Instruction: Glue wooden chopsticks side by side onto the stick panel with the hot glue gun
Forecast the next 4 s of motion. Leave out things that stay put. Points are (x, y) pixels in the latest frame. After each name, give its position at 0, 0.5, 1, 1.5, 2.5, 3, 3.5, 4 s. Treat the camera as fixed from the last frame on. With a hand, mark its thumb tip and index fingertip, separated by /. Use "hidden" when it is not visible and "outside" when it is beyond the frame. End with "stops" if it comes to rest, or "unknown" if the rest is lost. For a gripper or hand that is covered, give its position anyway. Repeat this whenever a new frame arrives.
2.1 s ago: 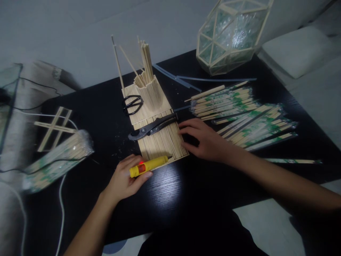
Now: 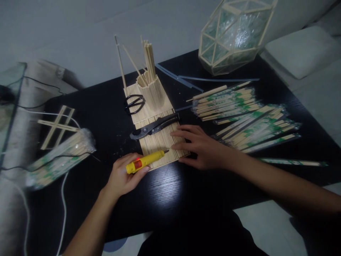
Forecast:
yellow hot glue gun: (145, 161) (152, 165) stops
left hand: (148, 164)/(146, 165) (153, 168)/(149, 172) stops

